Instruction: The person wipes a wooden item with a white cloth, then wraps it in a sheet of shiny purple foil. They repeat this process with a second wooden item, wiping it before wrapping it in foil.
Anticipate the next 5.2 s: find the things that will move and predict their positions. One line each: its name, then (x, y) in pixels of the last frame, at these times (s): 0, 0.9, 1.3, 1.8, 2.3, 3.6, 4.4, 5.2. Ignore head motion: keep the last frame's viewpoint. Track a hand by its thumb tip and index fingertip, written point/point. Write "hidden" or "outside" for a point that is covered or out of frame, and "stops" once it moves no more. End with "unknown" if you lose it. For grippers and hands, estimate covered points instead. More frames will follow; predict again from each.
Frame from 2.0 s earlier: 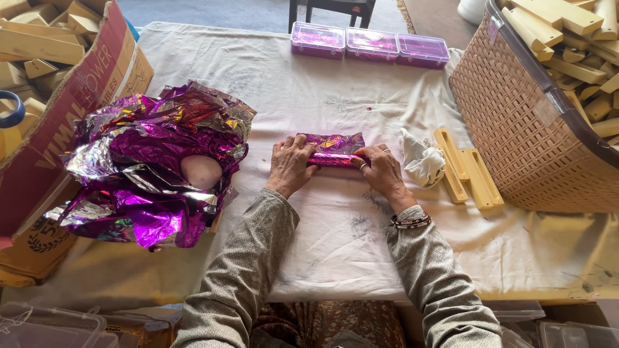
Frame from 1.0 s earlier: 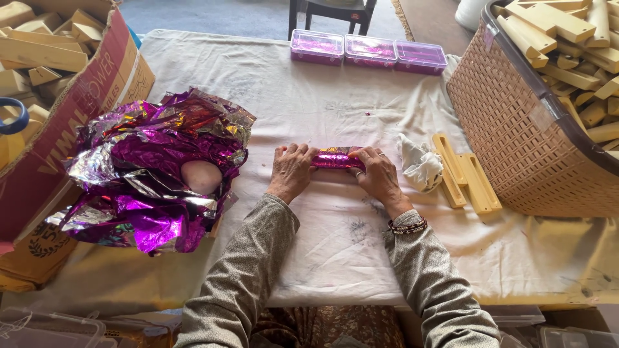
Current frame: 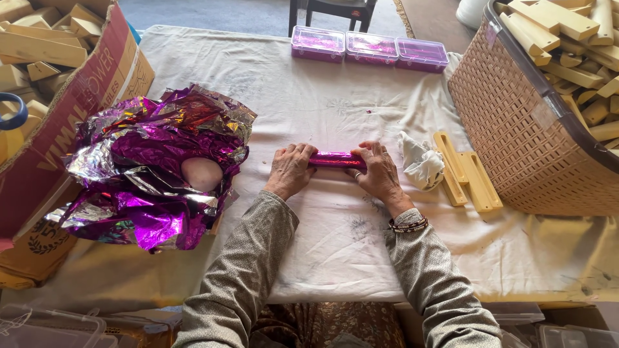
purple foil-wrapped item: (335, 159) (335, 161) (338, 160) (335, 161) (332, 159) (336, 156) (390, 109) (465, 107)
left hand: (314, 168)/(314, 152) (311, 165)/(316, 147) (313, 160)/(317, 148) (319, 165)/(323, 151) (322, 175)/(316, 136) (320, 163)/(321, 150) (321, 173)/(321, 158) (325, 170)/(324, 157)
right hand: (348, 167)/(353, 152) (347, 174)/(352, 153) (359, 165)/(355, 153) (352, 175)/(347, 154) (350, 165)/(345, 151) (355, 166)/(347, 150) (403, 136)/(413, 122) (467, 127)/(476, 121)

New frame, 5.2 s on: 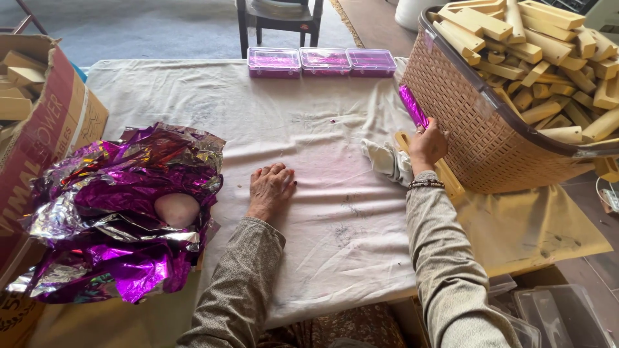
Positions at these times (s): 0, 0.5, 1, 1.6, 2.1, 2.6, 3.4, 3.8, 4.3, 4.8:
purple foil-wrapped item: (414, 107) (408, 120) (405, 116) (406, 115) (409, 124) stops
white wiping cloth: (387, 161) (387, 161) (387, 161) (387, 161) (390, 181) (379, 201) (379, 201) (385, 210) (331, 161) (324, 174)
slotted wooden handle: (405, 141) (405, 141) (405, 141) (405, 141) (405, 141) (410, 150) (317, 184) (311, 182) (277, 162) (296, 175)
slotted wooden handle: (417, 183) (417, 183) (417, 183) (417, 183) (417, 183) (402, 160) (293, 176) (294, 172) (253, 164) (248, 164)
left hand: (294, 184)/(291, 171) (296, 181)/(293, 169) (296, 181)/(293, 168) (295, 181)/(292, 167) (293, 181)/(290, 169) (293, 181)/(290, 168) (305, 184)/(288, 152) (303, 191)/(299, 175) (267, 169)/(266, 162) (293, 182)/(274, 166)
right hand: (419, 125)/(425, 119) (417, 135)/(423, 129) (413, 128)/(418, 127) (420, 123)/(423, 127) (373, 173)/(376, 167) (402, 160)/(410, 151) (353, 177)/(354, 159) (389, 220)/(386, 196) (337, 158)/(349, 145) (326, 183)/(327, 166)

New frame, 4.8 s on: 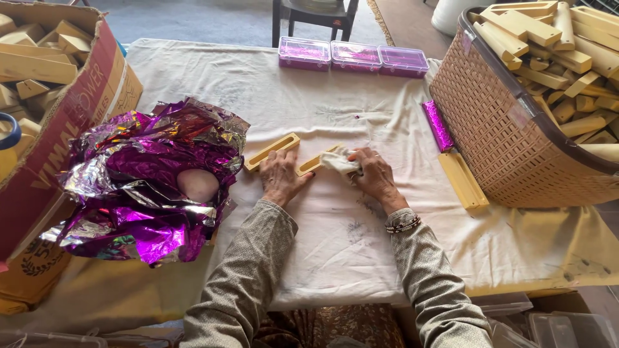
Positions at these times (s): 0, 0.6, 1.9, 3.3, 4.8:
white wiping cloth: (344, 165) (324, 172) (326, 166) (333, 166) (360, 157)
slotted wooden handle: (318, 160) (334, 170) (340, 167) (325, 169) (333, 162)
left hand: (312, 173)/(296, 155) (325, 184)/(311, 171) (317, 168)/(309, 168) (321, 169)/(313, 167) (318, 165)/(311, 169)
right hand: (345, 177)/(348, 160) (320, 179)/(319, 159) (325, 180)/(320, 158) (329, 177)/(326, 156) (353, 162)/(356, 143)

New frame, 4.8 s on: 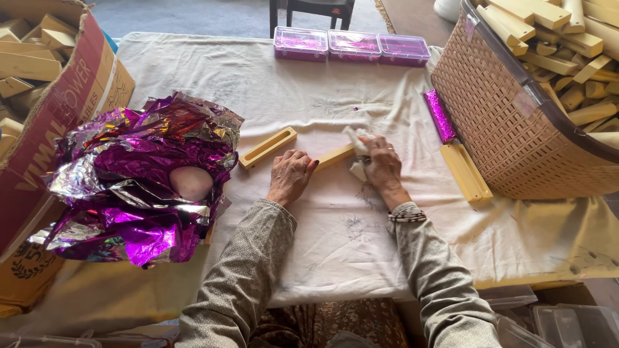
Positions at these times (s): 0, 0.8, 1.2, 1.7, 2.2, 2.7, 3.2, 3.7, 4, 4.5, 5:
white wiping cloth: (360, 153) (353, 152) (344, 161) (366, 152) (370, 147) (341, 152) (365, 143) (347, 157) (346, 151) (363, 149) (344, 155)
slotted wooden handle: (330, 159) (327, 160) (327, 163) (308, 141) stops
slotted wooden handle: (268, 147) (268, 147) (268, 147) (273, 145) (310, 147) (329, 168) (336, 161) (331, 161) (330, 166) (338, 162) (329, 164)
left hand: (318, 161)/(311, 165) (320, 176)/(309, 162) (322, 177)/(313, 163) (297, 154)/(281, 140) (303, 151)/(299, 132) (328, 179)/(315, 155) (325, 177)/(314, 149) (321, 169)/(314, 168) (319, 163)/(314, 167) (326, 171)/(319, 167) (329, 176)/(315, 166)
right hand: (354, 158)/(356, 138) (351, 154)/(356, 135) (339, 165)/(338, 146) (367, 153)/(369, 137) (374, 148)/(376, 130) (344, 150)/(347, 131) (359, 150)/(359, 137) (343, 161)/(343, 144) (350, 152)/(351, 132) (363, 153)/(362, 139) (340, 164)/(337, 148)

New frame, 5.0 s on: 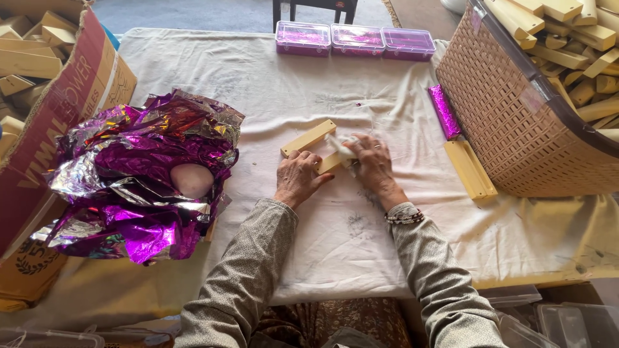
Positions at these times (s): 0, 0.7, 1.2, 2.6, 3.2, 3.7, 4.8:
white wiping cloth: (347, 153) (358, 153) (338, 152) (367, 148) (370, 146) (341, 155) (367, 151)
slotted wooden handle: (309, 138) (309, 138) (309, 138) (309, 138) (318, 143) (317, 162) (293, 138)
slotted wooden handle: (332, 161) (333, 157) (326, 164) (333, 154) (327, 153) (325, 168) (306, 148)
left hand: (332, 174)/(318, 164) (325, 165)/(315, 166) (317, 160)/(314, 159) (312, 155)/(304, 163) (312, 168)/(306, 153) (323, 177)/(317, 144) (294, 153)/(281, 136)
right hand: (343, 162)/(341, 145) (355, 154)/(356, 139) (339, 164)/(337, 144) (366, 155)/(370, 138) (379, 155)/(379, 133) (338, 163)/(339, 145) (373, 151)/(374, 136)

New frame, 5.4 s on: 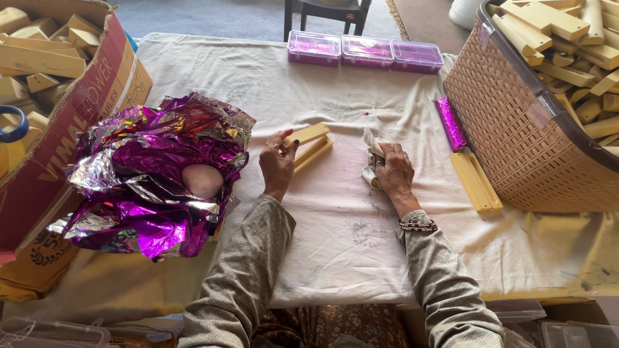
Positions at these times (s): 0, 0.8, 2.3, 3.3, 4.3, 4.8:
white wiping cloth: (372, 158) (372, 158) (339, 168) (387, 146) (401, 164) (335, 173)
slotted wooden handle: (304, 136) (312, 148) hidden (333, 162) (341, 159) (322, 169)
slotted wooden handle: (310, 155) (324, 151) hidden (336, 169) (344, 167) (323, 176)
left hand: (296, 141)/(291, 131) (302, 163)/(300, 153) (331, 175)/(330, 155) (322, 174)/(324, 157) (326, 178)/(317, 163) (328, 179)/(319, 167)
right hand: (380, 159)/(380, 142) (380, 160)/(380, 143) (344, 157)/(350, 141) (343, 175)/(345, 149) (391, 160)/(400, 146) (329, 169)/(334, 152)

